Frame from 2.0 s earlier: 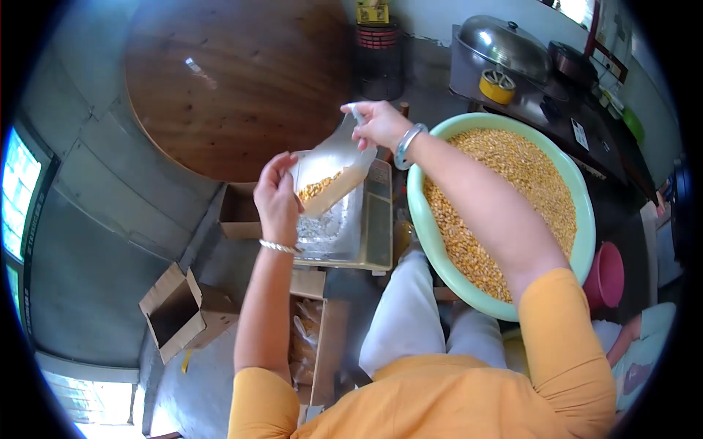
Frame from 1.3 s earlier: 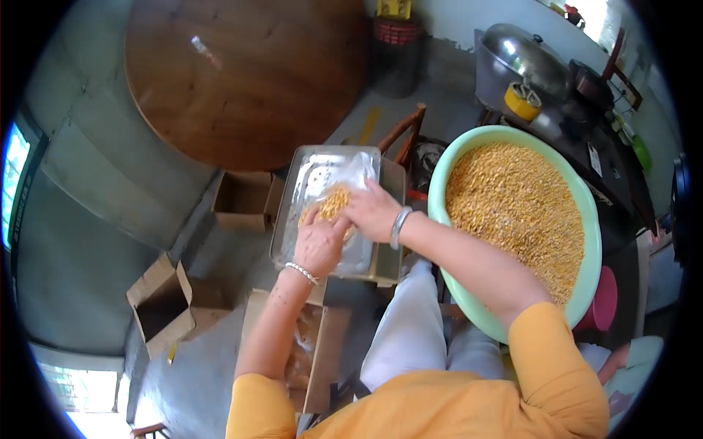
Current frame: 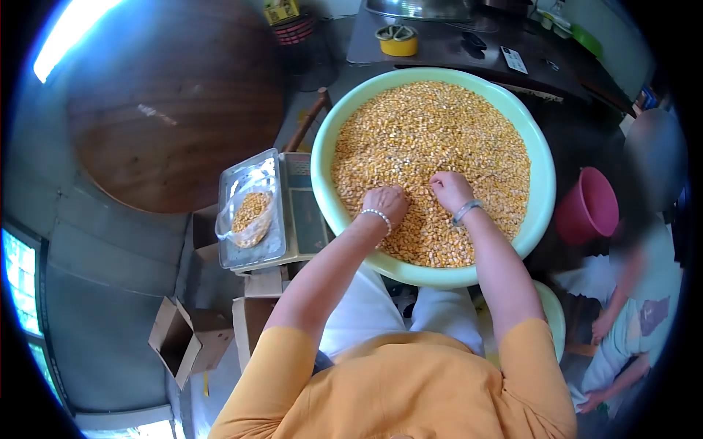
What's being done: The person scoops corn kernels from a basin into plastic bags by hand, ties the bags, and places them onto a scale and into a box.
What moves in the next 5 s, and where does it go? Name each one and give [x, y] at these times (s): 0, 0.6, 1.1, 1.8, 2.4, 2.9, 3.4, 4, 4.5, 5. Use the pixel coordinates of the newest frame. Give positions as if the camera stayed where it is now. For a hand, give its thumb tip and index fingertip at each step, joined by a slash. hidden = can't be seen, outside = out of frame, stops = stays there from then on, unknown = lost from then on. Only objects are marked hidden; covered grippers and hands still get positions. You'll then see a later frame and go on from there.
left hand: [401, 199]/[394, 200] [403, 182]/[400, 186] [410, 175]/[411, 184] [230, 201]/[239, 198] [302, 213]/[305, 209] [395, 227]/[398, 226] [399, 226]/[401, 226] [402, 229]/[401, 228] [406, 231]/[405, 230] [398, 229]/[401, 228]
right hand: [435, 182]/[431, 184] [436, 180]/[433, 182] [436, 175]/[433, 176] [434, 181]/[430, 182] [432, 204]/[431, 207] [425, 212]/[425, 211] stops

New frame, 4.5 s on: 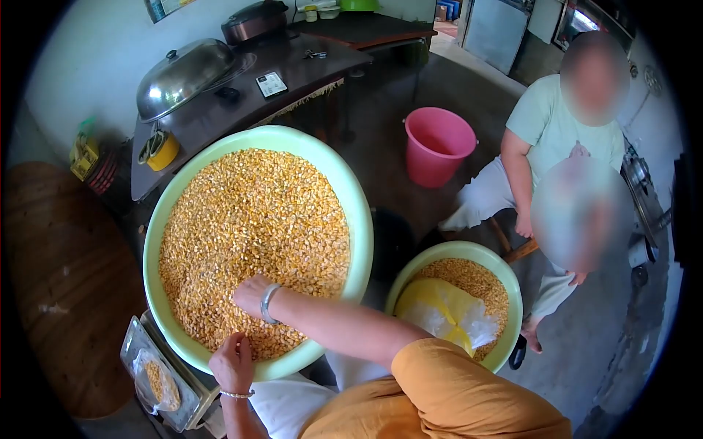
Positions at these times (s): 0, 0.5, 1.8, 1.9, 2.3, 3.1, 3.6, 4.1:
clear plastic bag of corn kernels: [156, 381] [156, 381] [156, 381] [156, 387] [156, 377] [134, 381] [168, 347] [220, 329]
left hand: [243, 340]/[242, 339] [234, 344]/[234, 343] [154, 406]/[162, 410] [148, 406]/[151, 407] [132, 365]/[142, 368] [97, 369]/[99, 371] [100, 333]/[102, 332] [172, 327]/[174, 327]
right hand: [255, 302]/[258, 304] [256, 303]/[258, 303] [237, 291]/[238, 290] [236, 290]/[238, 289] [235, 289]/[241, 290] [235, 257]/[230, 240] [292, 179]/[298, 138] [207, 320]/[199, 312]

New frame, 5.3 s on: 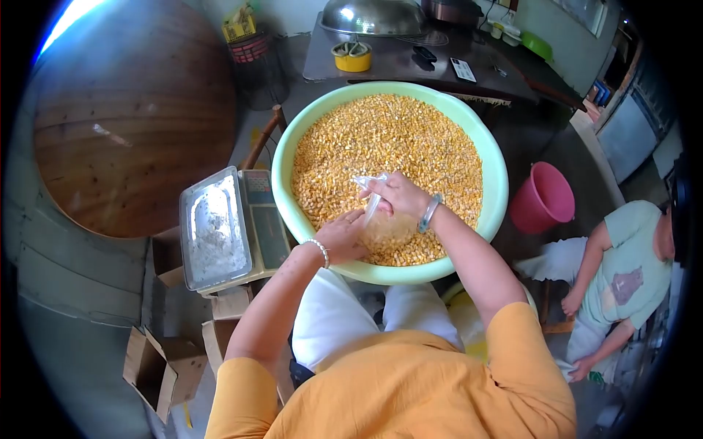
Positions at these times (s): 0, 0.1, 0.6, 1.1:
left hand: [366, 250]/[371, 215] [372, 233]/[367, 197] [389, 198]/[383, 178] [372, 192]/[376, 187]
right hand: [367, 183]/[364, 200] [371, 185]/[369, 203] [390, 174]/[379, 188] [387, 197]/[382, 194]

